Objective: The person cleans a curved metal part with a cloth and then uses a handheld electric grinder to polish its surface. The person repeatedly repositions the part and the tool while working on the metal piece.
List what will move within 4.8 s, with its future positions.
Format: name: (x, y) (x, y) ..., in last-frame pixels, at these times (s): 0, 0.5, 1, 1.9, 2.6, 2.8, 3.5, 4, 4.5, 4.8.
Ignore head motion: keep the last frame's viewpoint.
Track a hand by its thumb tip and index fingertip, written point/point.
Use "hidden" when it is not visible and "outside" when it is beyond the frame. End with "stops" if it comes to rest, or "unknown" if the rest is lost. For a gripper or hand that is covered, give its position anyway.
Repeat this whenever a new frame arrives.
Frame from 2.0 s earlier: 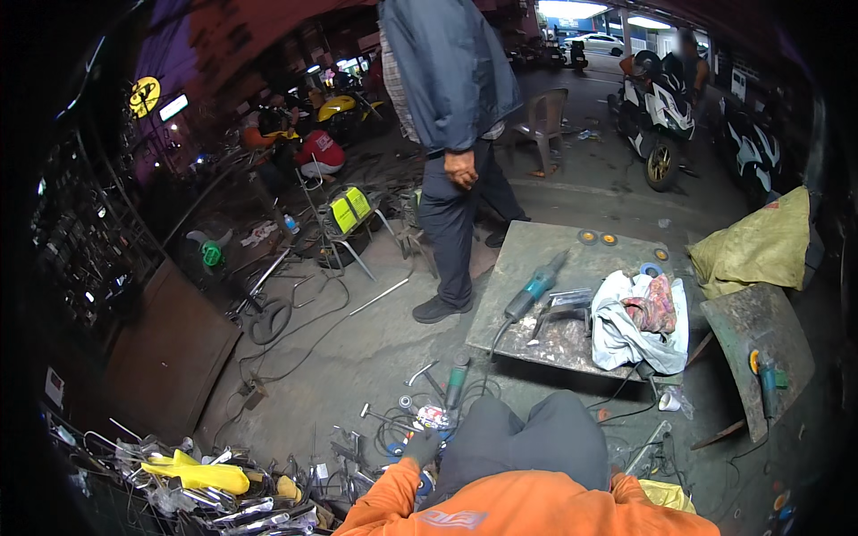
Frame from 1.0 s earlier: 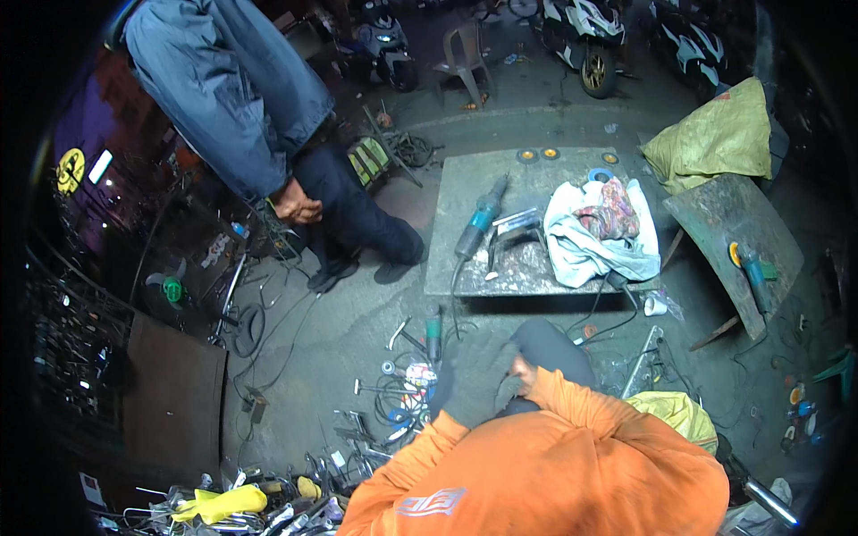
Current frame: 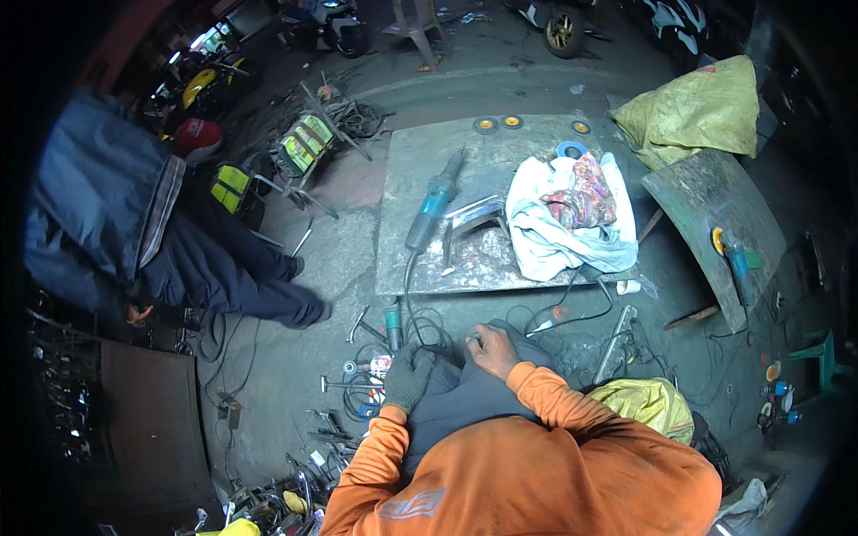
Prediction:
pale blue-white cloth: (563, 234) (563, 234) (565, 235) (603, 147) (510, 239) (504, 281) (426, 377) (476, 390) (405, 374) (461, 361)
pink floral rag: (581, 194) (581, 194) (581, 194) (581, 194) (581, 194) (581, 194) (581, 194) (581, 194) (581, 194) (389, 325)
left hand: (429, 356)/(416, 345) (430, 354)/(417, 343) (433, 362)/(426, 348) (454, 342)/(441, 322) (375, 146)/(381, 136) (320, 267)/(315, 200) (325, 429)/(313, 410) (370, 436)/(363, 431) (406, 345)/(404, 351) (409, 330)/(404, 323)
right hand: (469, 339)/(478, 338) (479, 329)/(486, 330) (521, 279)/(535, 263) (657, 129)/(657, 111) (675, 161)/(678, 158) (752, 112)/(752, 95) (632, 319)/(629, 317) (601, 362)/(613, 355) (490, 293)/(487, 282) (554, 323)/(562, 316)

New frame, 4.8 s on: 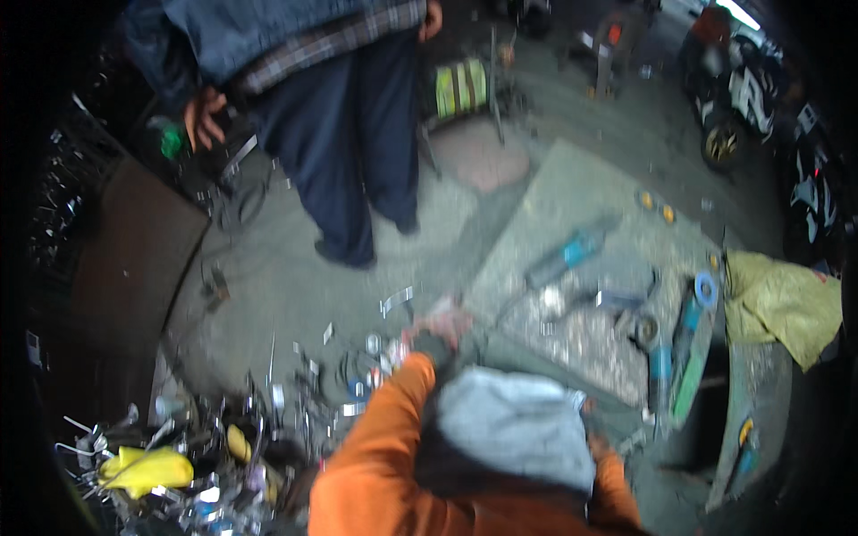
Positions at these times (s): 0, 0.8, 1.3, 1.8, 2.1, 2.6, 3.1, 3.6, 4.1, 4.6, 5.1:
pale blue-white cloth: (512, 426) outside stops
pink floral rag: (440, 326) (369, 467) (423, 419) (513, 443) (502, 456) (503, 442) (501, 428) stops
left hand: (452, 338)/(449, 327) (383, 368)/(385, 351) (362, 455)/(321, 379) (473, 474)/(491, 439) (458, 482)/(486, 454) (498, 447)/(496, 413) (508, 425)/(506, 400) stops
right hand: (586, 415)/(592, 410) (595, 393)/(598, 390) (422, 439)/(419, 404) (629, 430)/(636, 425) (547, 435)/(547, 414) (553, 413)/(553, 406) (575, 404)/(578, 400) (577, 403)/(583, 396) stops

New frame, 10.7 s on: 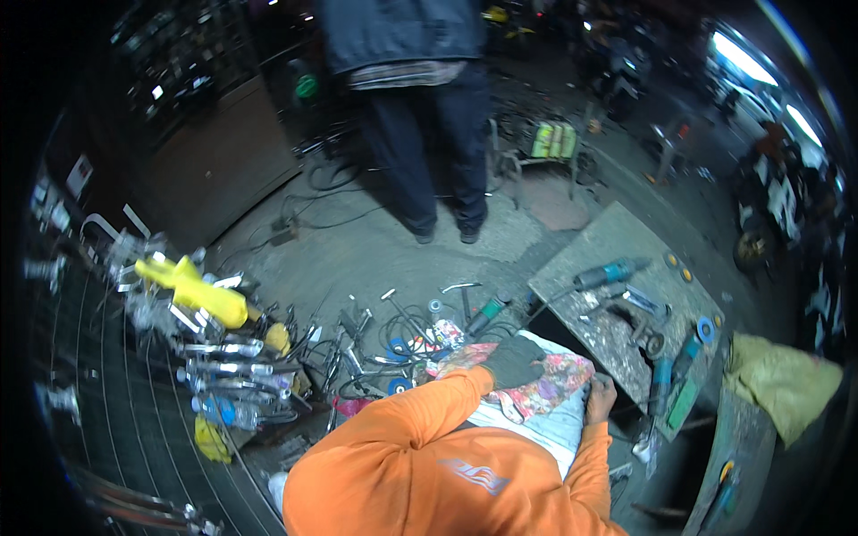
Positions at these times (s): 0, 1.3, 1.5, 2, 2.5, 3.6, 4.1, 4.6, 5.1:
pink floral rag: (536, 383) (544, 379) (544, 381) (539, 381) (542, 380) (543, 382) (539, 382) (556, 385) (556, 385)
curved chrome metal bracket: (641, 306) (641, 306) (641, 306) (641, 306) (641, 306) (641, 306) (639, 333) (660, 338) (621, 301)
left hand: (542, 368)/(539, 356) (531, 371)/(533, 360) (531, 371)/(533, 361) (526, 371)/(528, 359) (528, 370)/(529, 359) (532, 369)/(534, 358) (532, 369)/(535, 357) (555, 345)/(554, 326) (579, 361)/(590, 330)
right hand: (593, 377)/(591, 376) (647, 419)/(646, 423) (646, 408)/(647, 415) (678, 415)/(675, 413) (691, 427)/(691, 423) (643, 336)/(643, 342) (643, 327)/(638, 331) (651, 365)/(653, 350) (668, 336)/(660, 328)

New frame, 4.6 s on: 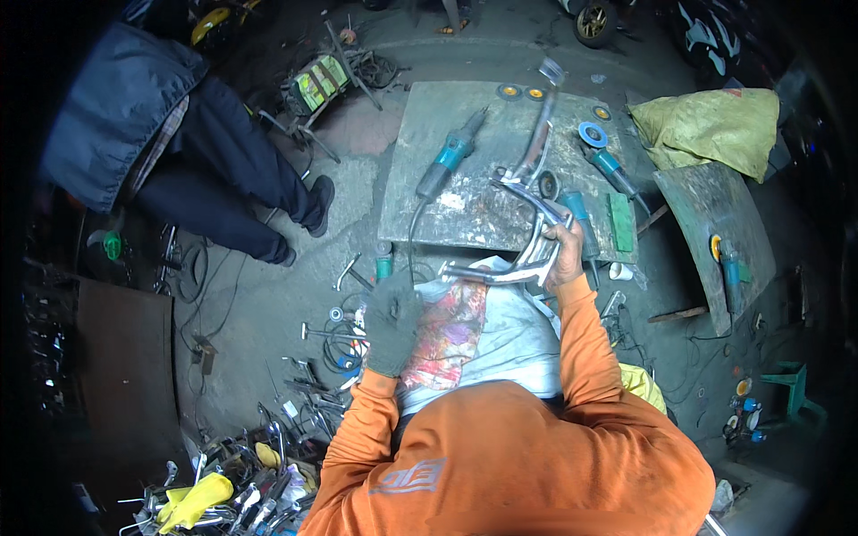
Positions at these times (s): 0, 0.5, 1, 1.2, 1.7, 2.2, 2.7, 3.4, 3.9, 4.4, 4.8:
curved chrome metal bracket: (534, 204) (417, 250) (439, 287) (438, 283) (454, 306) (449, 317) (465, 319) (485, 304) (469, 310) (448, 319) (452, 312)
left hand: (425, 300)/(411, 282) (442, 323)/(430, 281) (436, 370)/(431, 338) (438, 368)/(433, 328) (423, 376)/(427, 322) (415, 394)/(414, 326) (447, 399)/(450, 333) (466, 374)/(465, 336) (456, 383)/(453, 322) (423, 395)/(427, 331) (423, 387)/(429, 335)
right hand: (551, 227)/(542, 208) (536, 205)/(522, 198) (470, 255)/(480, 263) (464, 262)/(478, 261) (475, 289)/(476, 266) (449, 333)/(457, 313) (480, 320)/(490, 293) (498, 286)/(498, 298) (489, 285)/(485, 301) (484, 335)/(461, 309) (476, 343)/(457, 312)

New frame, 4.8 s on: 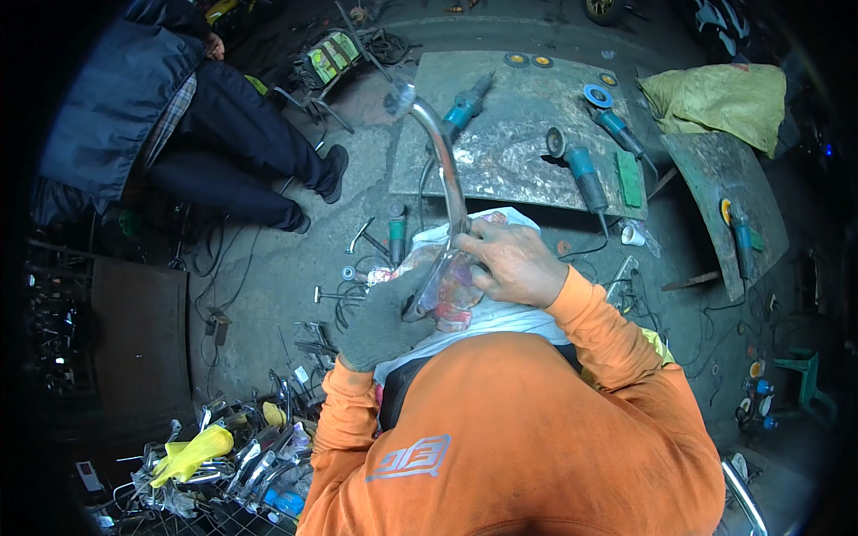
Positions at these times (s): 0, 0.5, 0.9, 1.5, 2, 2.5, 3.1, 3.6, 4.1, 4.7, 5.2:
curved chrome metal bracket: (456, 234) (442, 245) (441, 246) (489, 284) (457, 261) (472, 271) (481, 238) (407, 259) (402, 268) (395, 279) (373, 300)
left hand: (428, 320)/(435, 266) (415, 332)/(415, 274) (405, 336)/(410, 274) (432, 350)/(441, 300) (406, 264)/(398, 251) (413, 264)/(390, 238) (449, 247)/(463, 236) (366, 255)/(368, 238) (345, 261)/(357, 244) (345, 238)/(364, 249) (356, 294)/(339, 265)
right hand: (483, 276)/(463, 245) (525, 256)/(511, 238) (527, 263)/(520, 249) (515, 269)/(491, 263) (468, 305)/(454, 281) (473, 313)/(460, 298) (487, 283)/(472, 262) (469, 225)/(457, 225) (466, 226)/(449, 228) (441, 298)/(438, 297) (423, 295)/(423, 268)

